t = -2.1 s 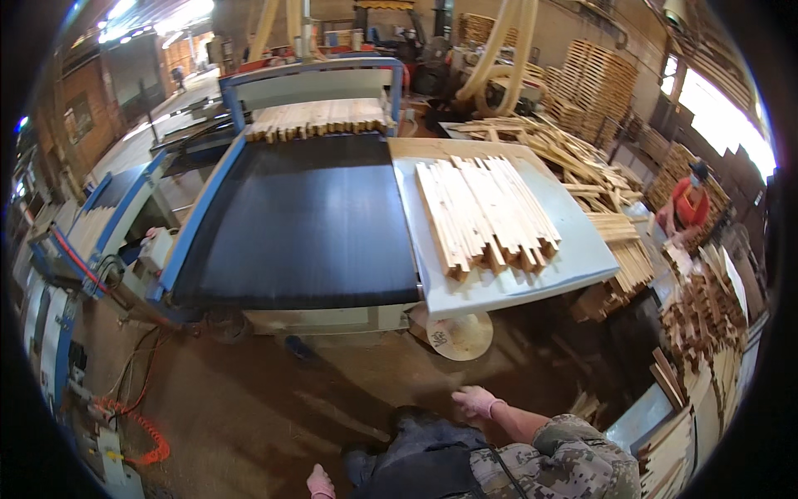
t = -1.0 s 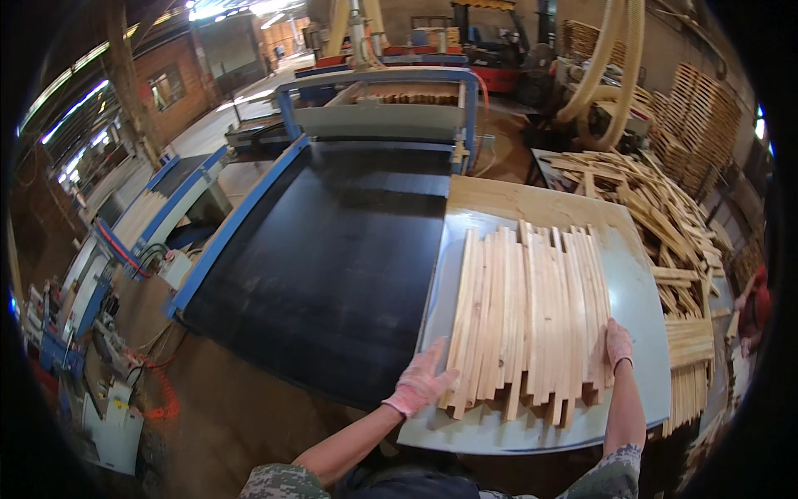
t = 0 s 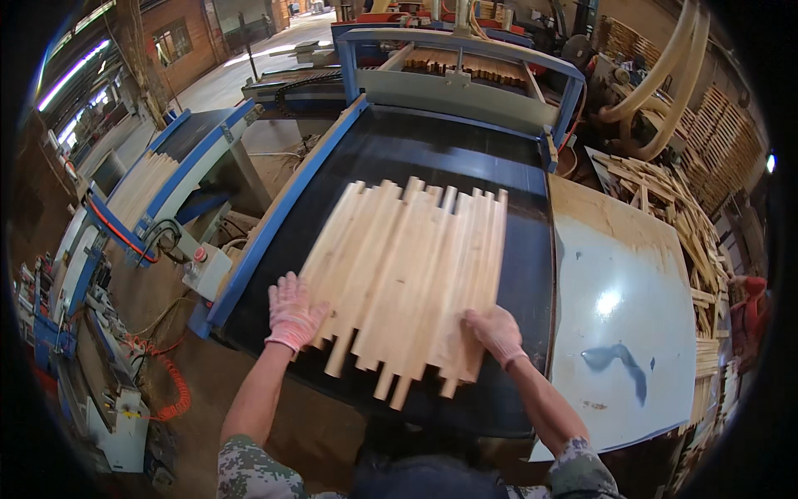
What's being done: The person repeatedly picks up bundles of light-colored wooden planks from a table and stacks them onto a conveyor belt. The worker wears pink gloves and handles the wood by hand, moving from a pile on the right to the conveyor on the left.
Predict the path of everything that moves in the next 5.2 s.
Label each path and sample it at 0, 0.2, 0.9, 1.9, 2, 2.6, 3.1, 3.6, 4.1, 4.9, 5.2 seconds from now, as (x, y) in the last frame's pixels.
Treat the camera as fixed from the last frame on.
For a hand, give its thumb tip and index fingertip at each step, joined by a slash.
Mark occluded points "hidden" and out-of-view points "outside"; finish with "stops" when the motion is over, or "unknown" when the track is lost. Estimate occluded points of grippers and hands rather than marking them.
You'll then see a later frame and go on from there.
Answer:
wide bundle of pale wooden planks: (405, 281) (347, 254) (451, 275) hidden hidden hidden hidden hidden hidden hidden hidden
left hand: (329, 304)/(304, 276) (301, 280)/(276, 260) (455, 356)/(463, 341) (513, 480)/(503, 478) (528, 483)/(519, 482) unknown
right hand: (472, 313)/(481, 320) (405, 281)/(424, 287) (458, 463)/(458, 457) outside outside outside outside outside unknown

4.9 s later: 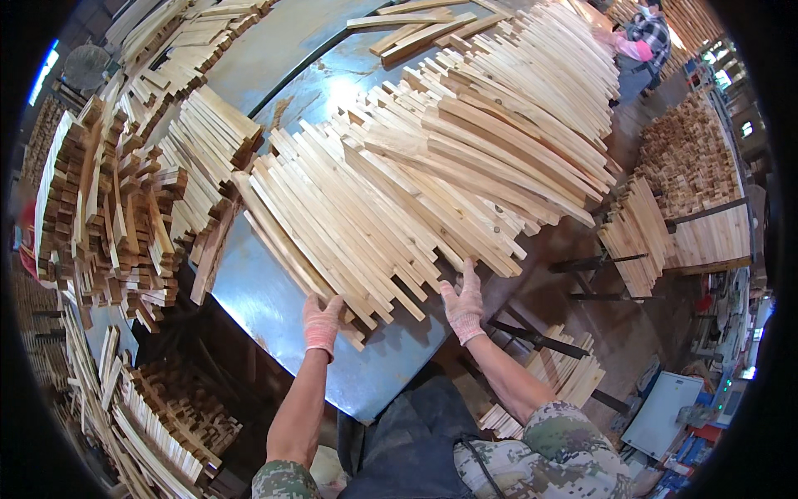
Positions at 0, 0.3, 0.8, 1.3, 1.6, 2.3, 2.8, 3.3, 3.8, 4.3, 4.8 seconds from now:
wide bundle of pale wooden planks: (343, 225) (339, 230) (337, 236) (334, 234) (332, 234) (327, 241) (321, 244) (326, 254) (365, 357) (375, 372) (382, 403)
pair of long wooden planks: (293, 268) (293, 268) (284, 269) (282, 270) (282, 270) (278, 276) (273, 280) (276, 283) (313, 368) (321, 378) hidden
left hand: (342, 299)/(320, 292) (341, 296)/(322, 285) (325, 303)/(311, 299) (315, 307)/(304, 299) (314, 307)/(301, 299) (300, 312)/(292, 308) (280, 304)/(282, 298) (277, 287)/(275, 280) (329, 397)/(319, 382) (331, 394)/(327, 381) (348, 416)/(354, 409)
right hand: (443, 286)/(471, 261) (459, 270)/(454, 269) (436, 279)/(430, 283) (420, 277)/(432, 247) (409, 233)/(423, 200) (403, 279)/(415, 258) (397, 280)/(404, 268) (382, 234)/(379, 218) (435, 364)/(433, 339) (439, 358)/(438, 342) (441, 394)/(432, 390)

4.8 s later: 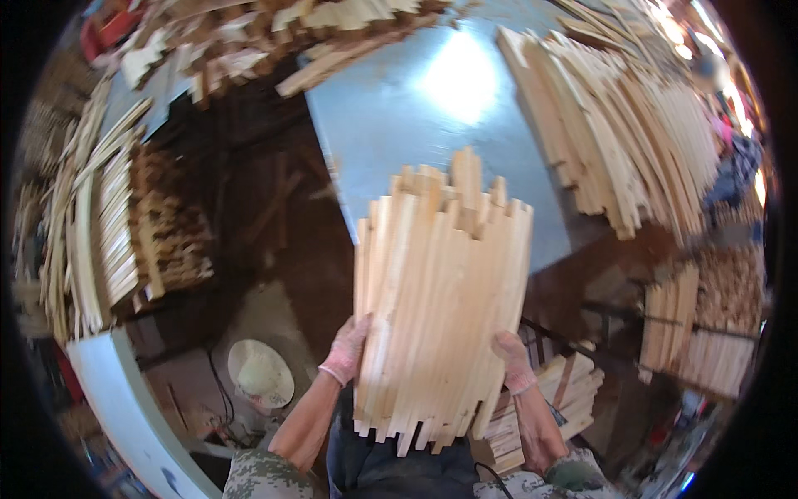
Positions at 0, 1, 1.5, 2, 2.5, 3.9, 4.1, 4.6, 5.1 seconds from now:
wide bundle of pale wooden planks: (436, 312) (216, 352) (200, 463) (178, 463) (178, 463) outside outside outside outside
narrow bunch of wooden planks: hidden hidden hidden hidden hidden (184, 489) (184, 489) (184, 489) outside
left hand: (370, 316)/(375, 315) (182, 452)/(197, 436) outside outside/(191, 498) outside outside outside outside outside
right hand: (499, 335)/(484, 330) (241, 340)/(240, 341) (160, 475)/(165, 468) (134, 465)/(143, 463) (134, 465)/(145, 452) outside outside outside outside

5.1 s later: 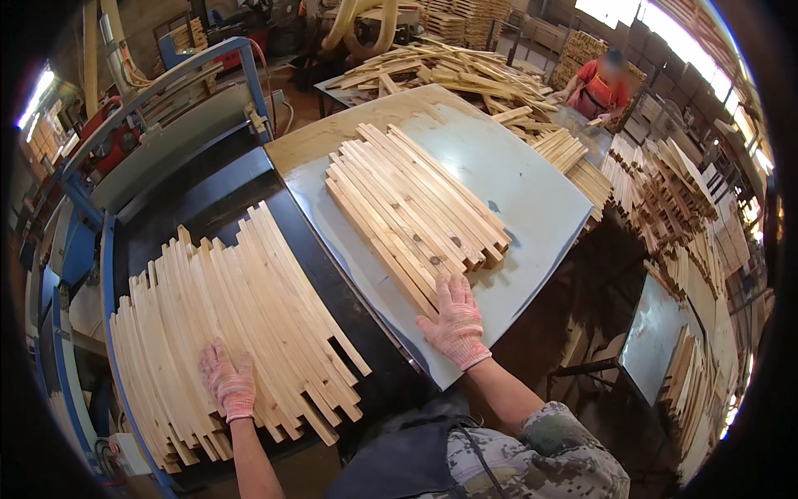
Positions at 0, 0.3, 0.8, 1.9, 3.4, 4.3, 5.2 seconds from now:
narrow bunch of wooden planks: (380, 243) (382, 241) (363, 250) (256, 160) stops
left hand: (246, 356)/(215, 341) (247, 356)/(216, 340) (251, 354)/(220, 339) (208, 380)/(179, 370) (132, 441)/(115, 441) (349, 465)/(347, 470) (345, 460)/(342, 462)
right hand: (420, 317)/(444, 272) (415, 316)/(440, 271) (359, 292)/(377, 240) (415, 246)/(413, 230) (410, 242)/(409, 217) stops

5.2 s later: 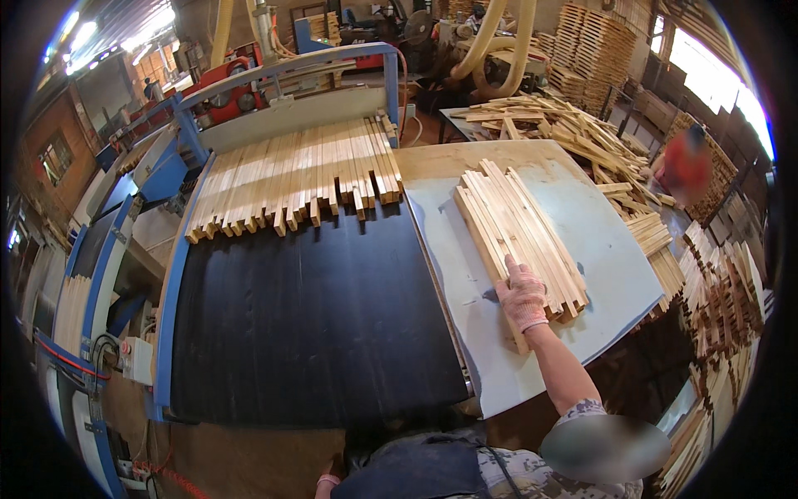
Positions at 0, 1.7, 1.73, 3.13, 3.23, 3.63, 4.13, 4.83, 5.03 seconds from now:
small bundle of knotty wooden planks: (521, 243) (521, 243) (523, 252) (504, 241) stops
left hand: (345, 457)/(340, 458) (526, 371)/(522, 314) (530, 370)/(529, 311) (507, 283)/(479, 267) (509, 281)/(482, 264) (506, 279)/(477, 263) (512, 281)/(483, 265) stops
right hand: (504, 283)/(511, 257) (580, 301)/(592, 283) (575, 307)/(589, 284) (535, 214)/(536, 228) (538, 211)/(536, 229) (532, 212)/(538, 223) (536, 214)/(538, 226) stops

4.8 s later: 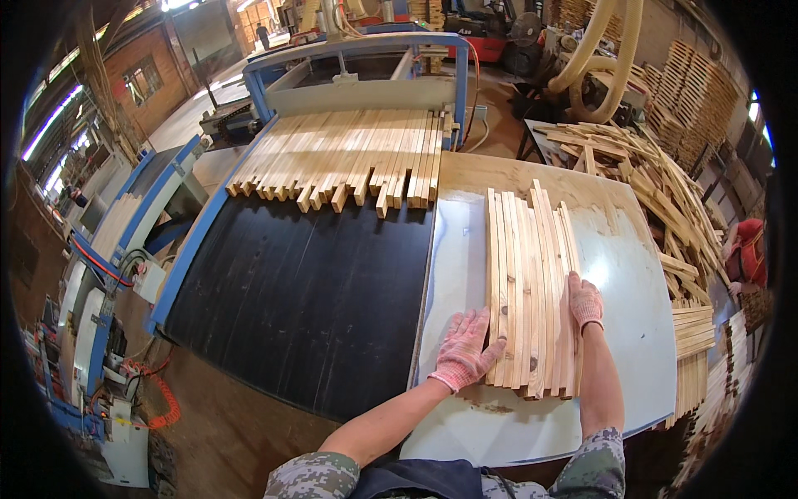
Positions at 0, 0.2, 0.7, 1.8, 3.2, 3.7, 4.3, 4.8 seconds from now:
small bundle of knotty wooden planks: (532, 289) (533, 289) (530, 290) (514, 304) (210, 265) hidden hidden hidden
left hand: (503, 343)/(482, 309) (502, 342)/(483, 308) (502, 343)/(481, 308) (490, 353)/(460, 312) (199, 367)/(221, 359) (392, 445)/(411, 434) outside outside
right hand: (575, 272)/(581, 287) (574, 272)/(580, 286) (574, 272)/(579, 287) (548, 290)/(560, 304) (243, 319)/(250, 313) (411, 494)/(412, 495) outside outside

